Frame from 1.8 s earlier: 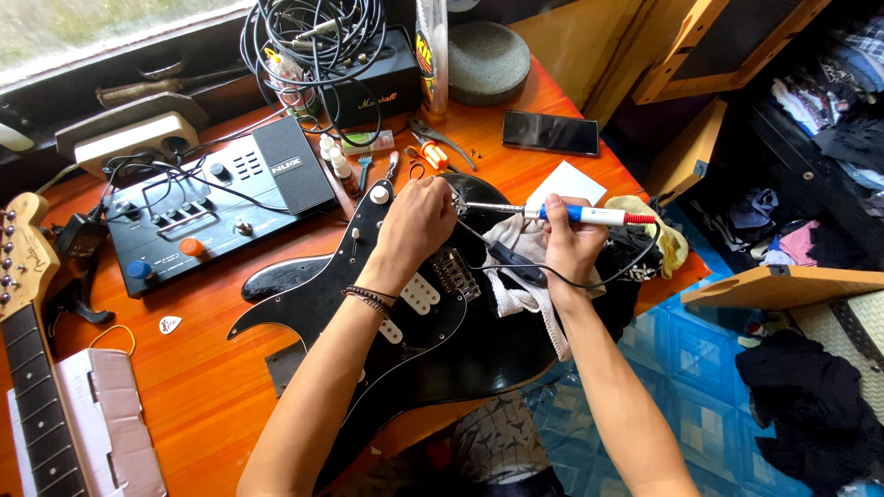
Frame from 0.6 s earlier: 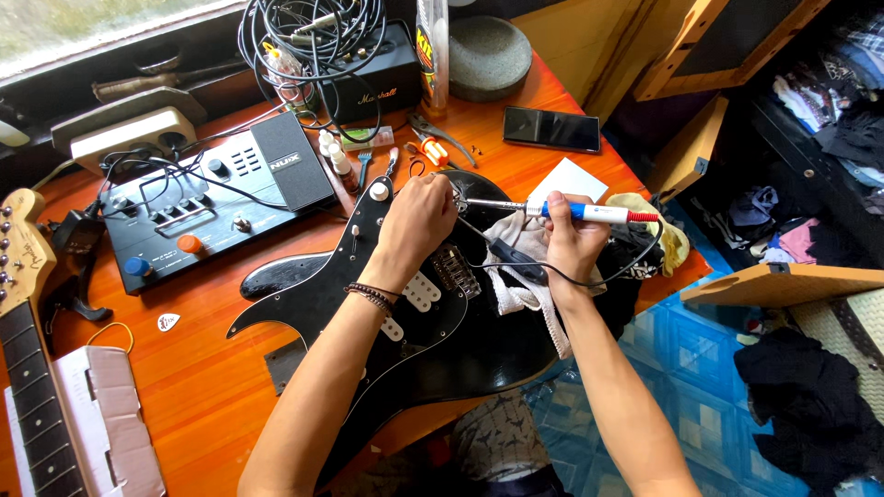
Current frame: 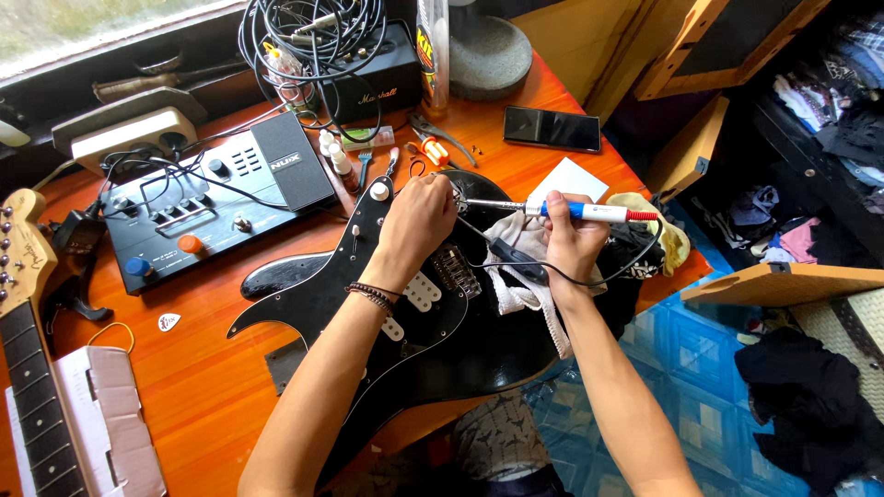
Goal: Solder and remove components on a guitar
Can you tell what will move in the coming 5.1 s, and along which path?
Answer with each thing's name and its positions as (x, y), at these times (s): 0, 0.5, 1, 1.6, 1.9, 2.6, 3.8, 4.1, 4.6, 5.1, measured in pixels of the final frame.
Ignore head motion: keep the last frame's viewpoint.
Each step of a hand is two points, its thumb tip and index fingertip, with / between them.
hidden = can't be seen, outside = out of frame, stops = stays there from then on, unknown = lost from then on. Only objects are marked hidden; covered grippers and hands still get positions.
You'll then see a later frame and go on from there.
red spool of solder wire: hidden hidden hidden hidden hidden hidden (435, 206) (435, 206) (431, 200) (358, 186)
left hand: (444, 206)/(442, 206) (448, 208)/(444, 206) (449, 209)/(445, 206) (448, 206)/(445, 204) (447, 204)/(444, 201) (449, 213)/(446, 197) (430, 228)/(438, 188) (427, 224)/(435, 186) (424, 217)/(436, 177) (373, 210)/(362, 164)
right hand: (553, 192)/(551, 204) (553, 191)/(551, 203) (552, 191)/(550, 203) (553, 190)/(550, 203) (553, 190)/(551, 203) (554, 191)/(551, 204) (553, 190)/(549, 204) (553, 191)/(549, 204) (554, 192)/(551, 204) (576, 198)/(568, 205)

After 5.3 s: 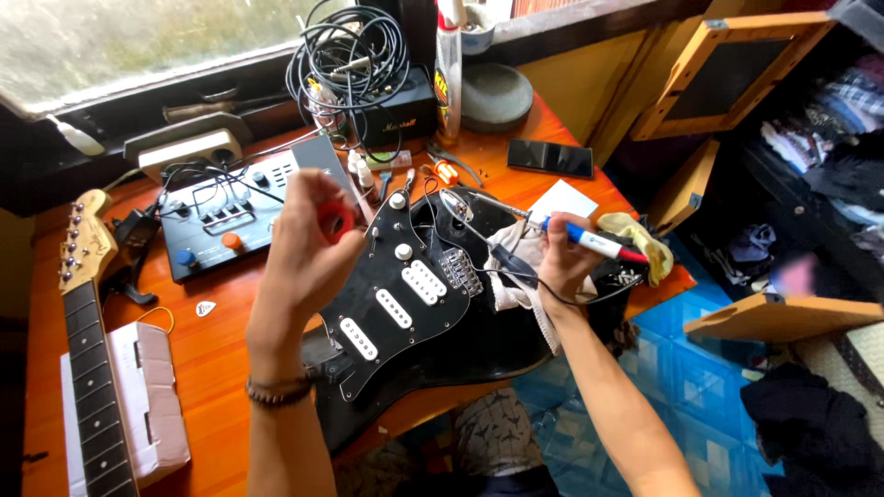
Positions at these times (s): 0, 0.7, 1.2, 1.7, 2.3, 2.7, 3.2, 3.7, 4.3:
blue and white soldering iron: (564, 229) (557, 209) (574, 188) (569, 241) (554, 250) (527, 255) (516, 259) (527, 265) (521, 125)
red spool of solder wire: (334, 220) (312, 336) (324, 324) (363, 267) (398, 188) (387, 184) (374, 206) (373, 208) (334, 232)
left hand: (350, 247)/(339, 198) (338, 339)/(317, 310) (350, 327)/(334, 295) (389, 284)/(381, 255) (413, 204)/(416, 191) (404, 199)/(404, 184) (389, 215)/(387, 200) (388, 222)/(388, 207) (353, 242)/(350, 224)
right hand: (559, 214)/(556, 212) (548, 214)/(557, 199) (579, 176)/(573, 178) (577, 227)/(567, 234) (553, 247)/(557, 230) (505, 254)/(512, 240) (503, 264)/(500, 253) (515, 274)/(510, 265) (512, 122)/(514, 114)

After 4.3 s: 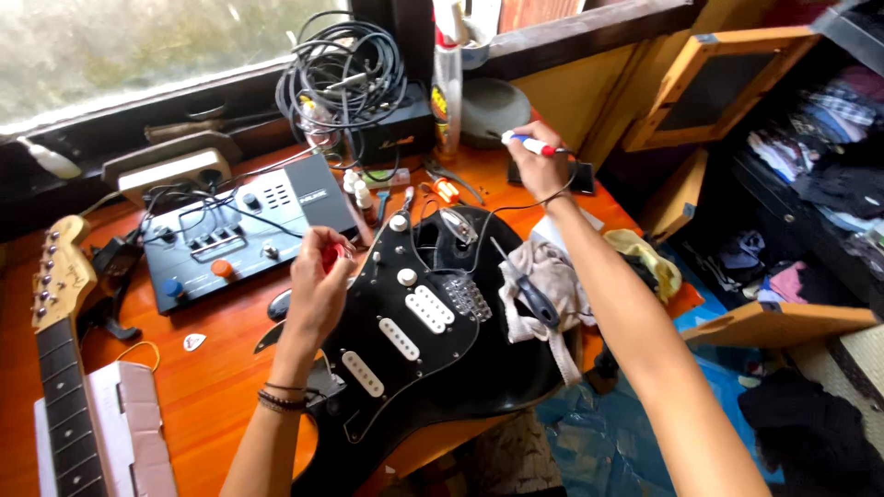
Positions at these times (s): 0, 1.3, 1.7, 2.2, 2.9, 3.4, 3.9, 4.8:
blue and white soldering iron: (522, 141) (518, 138) (518, 138) (520, 141) (538, 140) (534, 144) (519, 156) (545, 147)
red spool of solder wire: (333, 257) (338, 272) (324, 271) (335, 272) (337, 273) stops
left hand: (353, 267)/(350, 248) (355, 282)/(350, 263) (341, 279)/(334, 256) (351, 281)/(345, 258) (356, 282)/(349, 261) stops
right hand: (513, 138)/(514, 130) (506, 142)/(502, 132) (509, 142)/(504, 130) (511, 147)/(507, 134) (528, 138)/(529, 129) (521, 144)/(523, 133) (514, 160)/(508, 146) (538, 141)/(540, 138)

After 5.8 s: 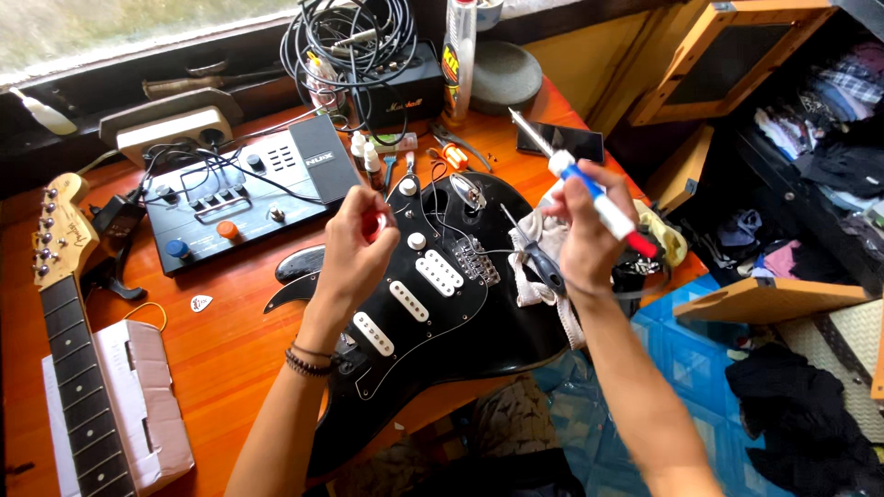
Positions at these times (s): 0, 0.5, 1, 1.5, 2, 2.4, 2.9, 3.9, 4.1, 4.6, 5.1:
blue and white soldering iron: (580, 182) (585, 236) (582, 208) (586, 166) (566, 217) (565, 212) (561, 211) (563, 191) (557, 193) (532, 207) (567, 195)
red spool of solder wire: (373, 225) (429, 196) (444, 193) (453, 189) (453, 198) (454, 199) (457, 197) (446, 204) (451, 218) (464, 225) (458, 225)
left hand: (394, 235)/(389, 216) (441, 209)/(445, 196) (459, 202)/(460, 195) (465, 197)/(465, 191) (465, 205)/(466, 196) (462, 206)/(463, 196) (460, 206)/(462, 193) (466, 223)/(449, 182) (478, 233)/(453, 192) (486, 244)/(464, 199) (481, 234)/(478, 211)
right hand: (573, 177)/(581, 164) (589, 224)/(581, 224) (578, 192)/(573, 199) (580, 144)/(570, 155) (562, 198)/(552, 205) (561, 193)/(553, 200) (558, 192)/(551, 199) (556, 192)/(556, 173) (535, 196)/(541, 181) (498, 220)/(516, 204) (529, 198)/(554, 186)

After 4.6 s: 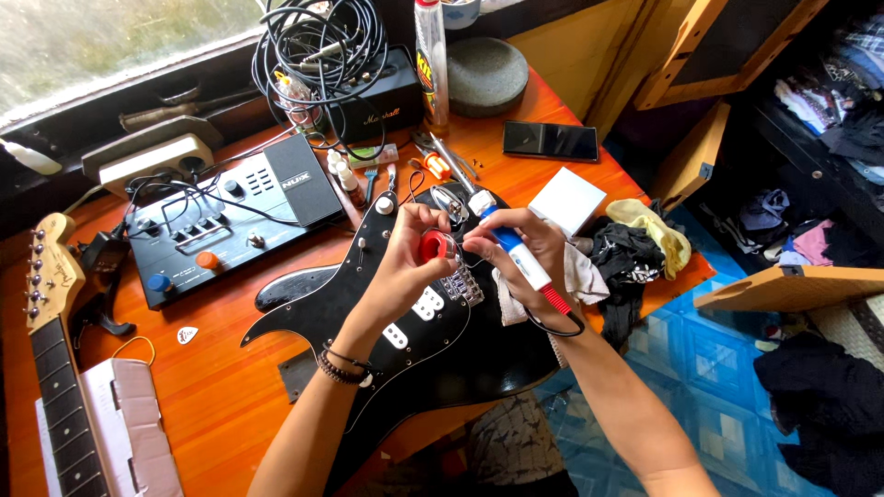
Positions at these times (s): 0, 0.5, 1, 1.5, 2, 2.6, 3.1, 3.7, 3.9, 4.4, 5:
blue and white soldering iron: (500, 228) (535, 213) (569, 187) (568, 189) (538, 206) (544, 202) (580, 208) (556, 234) (548, 233) stops
red spool of solder wire: (434, 247) (427, 247) (423, 260) (404, 252) (405, 254) (398, 251) (387, 238) stops
left hand: (458, 266)/(432, 219) (451, 256)/(448, 230) (454, 251)/(459, 253) (436, 238)/(444, 235) (436, 247)/(447, 217) (446, 237)/(451, 233) (407, 217)/(412, 219) (403, 218)/(407, 222) stops
right hand: (465, 244)/(482, 225) (494, 219)/(520, 204) (519, 191)/(556, 176) (519, 191)/(553, 177) (494, 217)/(526, 200) (507, 216)/(534, 194) (578, 206)/(577, 183) (553, 216)/(550, 220) (542, 218)/(540, 220) stops

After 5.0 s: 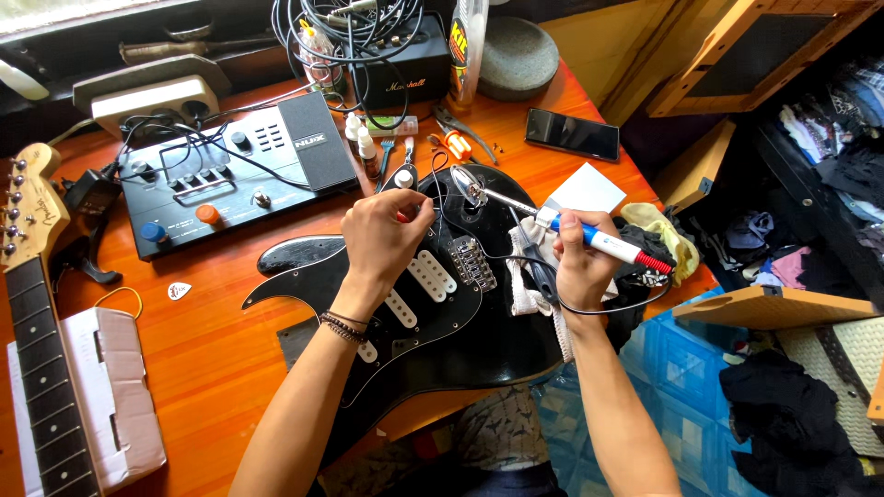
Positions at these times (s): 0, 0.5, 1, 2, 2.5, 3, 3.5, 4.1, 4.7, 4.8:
blue and white soldering iron: (573, 228) (573, 227) (567, 227) (578, 225) (571, 222) (558, 222) (560, 222) (562, 220) (581, 205) (578, 203)
left hand: (425, 199)/(429, 199) (430, 200)/(433, 203) (429, 202)/(432, 204) (434, 198)/(421, 211) (464, 189)/(451, 193) (471, 192)/(460, 195) (460, 188)/(452, 193) stops
right hand: (570, 210)/(563, 212) (567, 208)/(561, 212) (562, 209)/(557, 214) (576, 206)/(569, 213) (565, 203)/(561, 212) (556, 200)/(550, 216) (557, 199)/(551, 219) (560, 198)/(552, 217) (581, 186)/(571, 199) (578, 186)/(567, 198)

